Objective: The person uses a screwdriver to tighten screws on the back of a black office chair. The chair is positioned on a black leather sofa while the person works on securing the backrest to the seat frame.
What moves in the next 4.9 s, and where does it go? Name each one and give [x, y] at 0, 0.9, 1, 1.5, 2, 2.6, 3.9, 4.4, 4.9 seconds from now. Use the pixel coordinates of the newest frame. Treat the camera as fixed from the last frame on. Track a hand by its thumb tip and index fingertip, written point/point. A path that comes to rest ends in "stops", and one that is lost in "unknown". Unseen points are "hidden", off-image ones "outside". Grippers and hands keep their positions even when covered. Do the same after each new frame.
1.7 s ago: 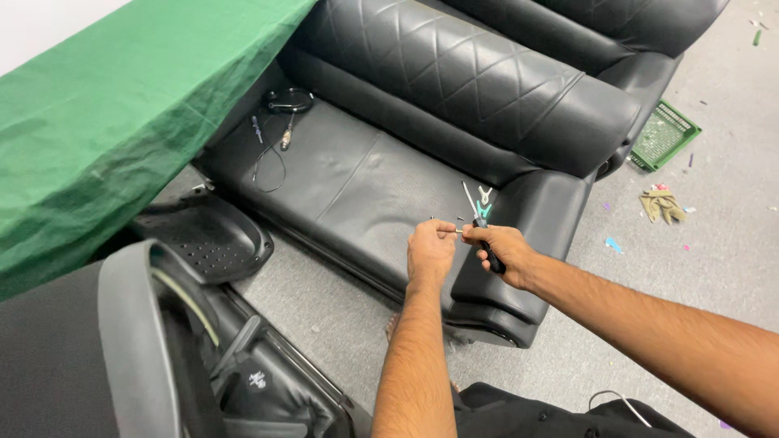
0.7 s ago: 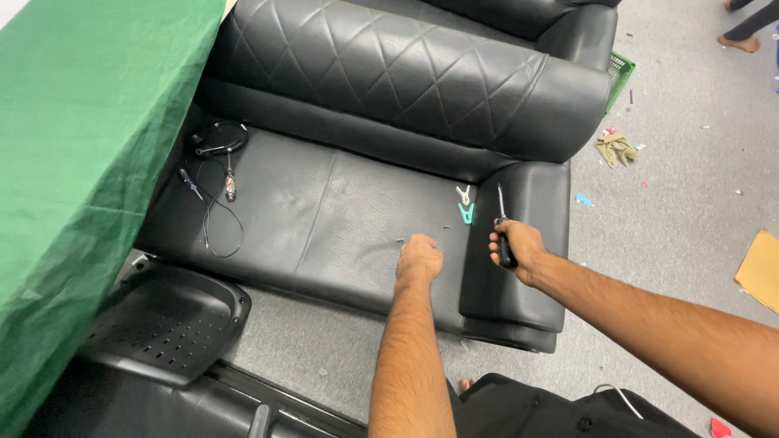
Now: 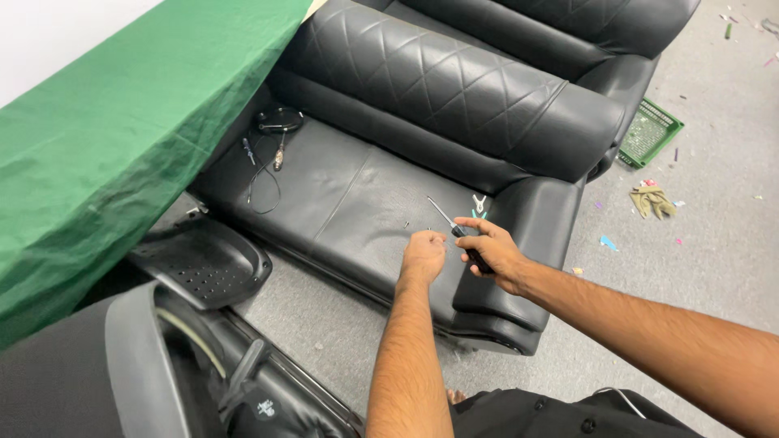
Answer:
black-handled screwdriver: [460, 234] [403, 326] [391, 353] outside outside [264, 420] outside outside outside
black office chair: [97, 377] [97, 377] [97, 377] [97, 377] [73, 347] [130, 331] [161, 303] [166, 298] [171, 298]
left hand: [438, 238]/[443, 236] [394, 320]/[388, 302] [381, 345]/[377, 321] outside outside outside outside outside outside
right hand: [460, 242]/[455, 224] [403, 330]/[393, 316] [383, 359]/[376, 339] outside outside outside/[256, 406] outside outside outside

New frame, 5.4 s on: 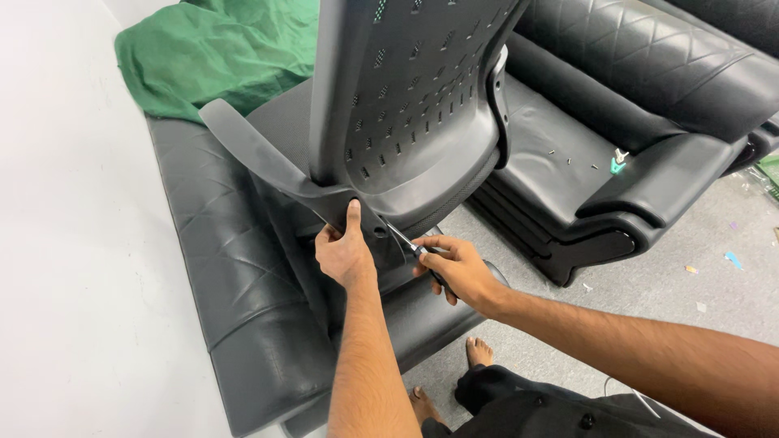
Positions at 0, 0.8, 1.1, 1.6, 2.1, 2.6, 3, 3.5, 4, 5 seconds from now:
black-handled screwdriver: [420, 253] [431, 265] [456, 239] [512, 179] [529, 144] [520, 141] [519, 133] [523, 153] [520, 159] [514, 160]
black office chair: [389, 122] [393, 122] [379, 124] [361, 127] [342, 137] [341, 129] [337, 116] [341, 110] [341, 115] [347, 124]
left hand: [356, 202]/[341, 224] [355, 201]/[337, 214] [336, 201]/[314, 218] [351, 242]/[341, 266] [445, 173]/[457, 186] [449, 159]/[458, 172] [454, 151]/[457, 168] [455, 150]/[464, 153] [454, 151]/[458, 160] [457, 167]/[460, 171]
right hand: [423, 257]/[414, 245] [434, 280]/[426, 260] [458, 253]/[452, 231] [517, 192]/[511, 173] [531, 152]/[521, 132] [530, 138]/[508, 133] [532, 134]/[511, 128] [534, 155]/[514, 149] [530, 155]/[514, 158] [524, 160]/[510, 158]

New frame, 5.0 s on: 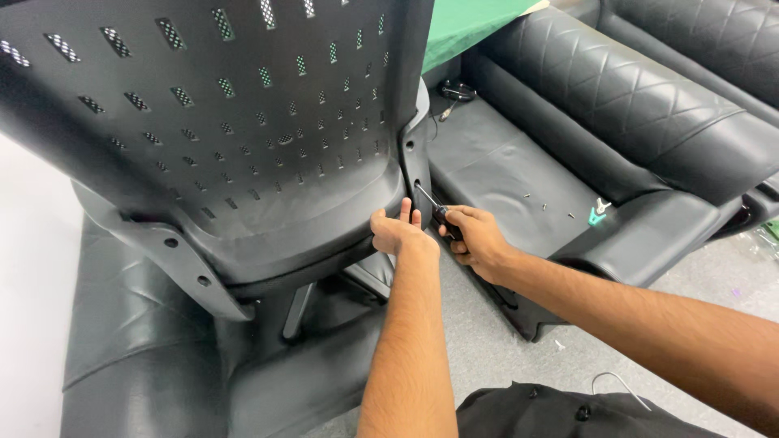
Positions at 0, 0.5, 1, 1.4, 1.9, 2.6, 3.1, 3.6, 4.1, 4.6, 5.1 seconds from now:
black office chair: [268, 158] [264, 171] [268, 169] [270, 174] [271, 171] [270, 173] [270, 174] [267, 172] [264, 171] stops
left hand: [377, 214]/[390, 218] [425, 218]/[405, 209] [432, 214]/[414, 206] [422, 208]/[415, 212] [418, 209]/[413, 215] [415, 214]/[410, 217] [416, 218]/[410, 220] [413, 216]/[410, 220] [412, 219]/[409, 222] [407, 218]/[409, 221] [393, 213]/[406, 226]
right hand: [449, 215]/[438, 211] [451, 216]/[439, 218] [452, 212]/[442, 216] [452, 215]/[444, 220] [448, 219]/[449, 206] [444, 218]/[439, 227] [442, 225]/[431, 213] [444, 223]/[435, 222] [447, 229]/[437, 218] [442, 224]/[432, 222] [448, 240]/[440, 210]

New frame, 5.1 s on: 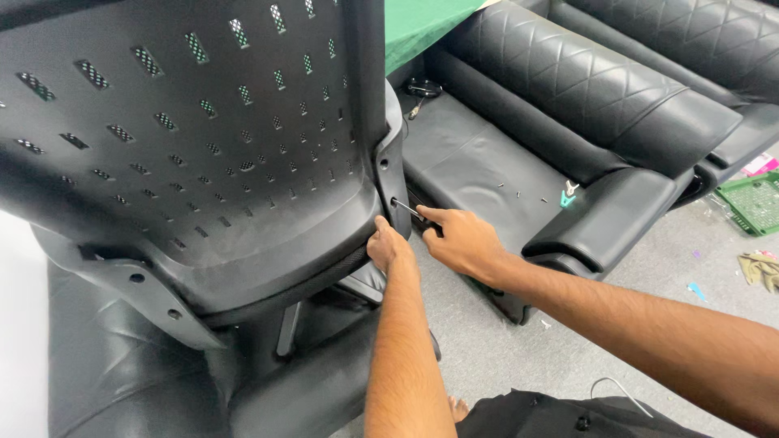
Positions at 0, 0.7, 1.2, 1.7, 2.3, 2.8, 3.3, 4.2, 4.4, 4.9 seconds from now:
black-handled screwdriver: [424, 219] [424, 227] [427, 238] [425, 233] [422, 229] [424, 229] [422, 227] [430, 217] stops
left hand: [377, 214]/[391, 225] [360, 207]/[380, 226] [362, 208]/[384, 225] [362, 207]/[383, 227] [365, 208]/[387, 228] [366, 207]/[386, 227] [366, 207]/[388, 228] [367, 205]/[377, 231] stops
right hand: [436, 236]/[424, 207] [432, 230]/[430, 242] [432, 235]/[420, 248] [435, 233]/[419, 245] [430, 230]/[421, 244] [426, 233]/[427, 250] [423, 234]/[426, 248] [438, 220]/[433, 231] [434, 227]/[436, 217] [437, 218]/[432, 227]

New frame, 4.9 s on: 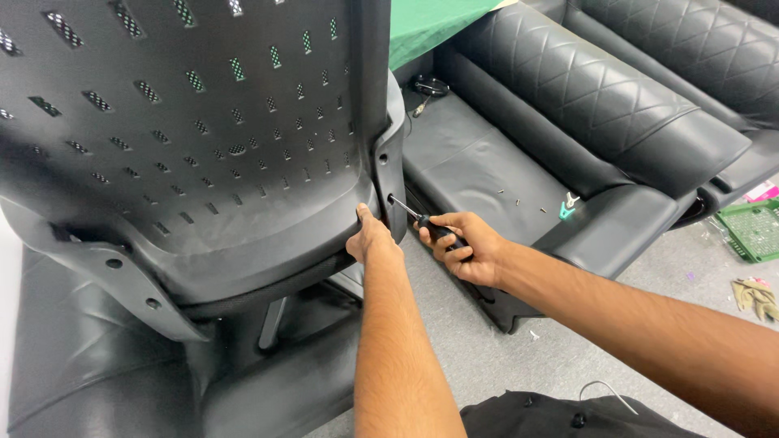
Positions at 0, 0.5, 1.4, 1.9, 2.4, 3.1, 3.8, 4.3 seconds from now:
right hand: [433, 218]/[428, 227] [426, 229]/[426, 211] [423, 231]/[419, 232] [432, 222]/[421, 230] [424, 231]/[419, 228] [430, 219]/[414, 224] [428, 225]/[414, 220] [430, 222]/[427, 231]

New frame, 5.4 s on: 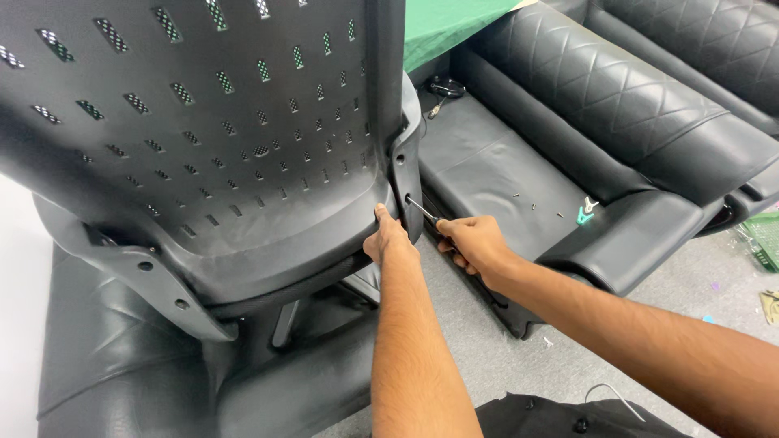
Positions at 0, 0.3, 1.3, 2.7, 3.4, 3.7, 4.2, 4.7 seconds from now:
black office chair: [247, 170] [247, 168] [264, 167] stops
left hand: [376, 203]/[394, 224] [376, 201]/[391, 223] [410, 217]/[404, 227] [440, 206]/[442, 216] stops
right hand: [440, 224]/[440, 243] [441, 230]/[443, 219] [454, 225]/[451, 210] [452, 217]/[452, 238] [449, 218]/[449, 239] [449, 218]/[450, 239] [444, 219]/[445, 237] [452, 227]/[446, 233]

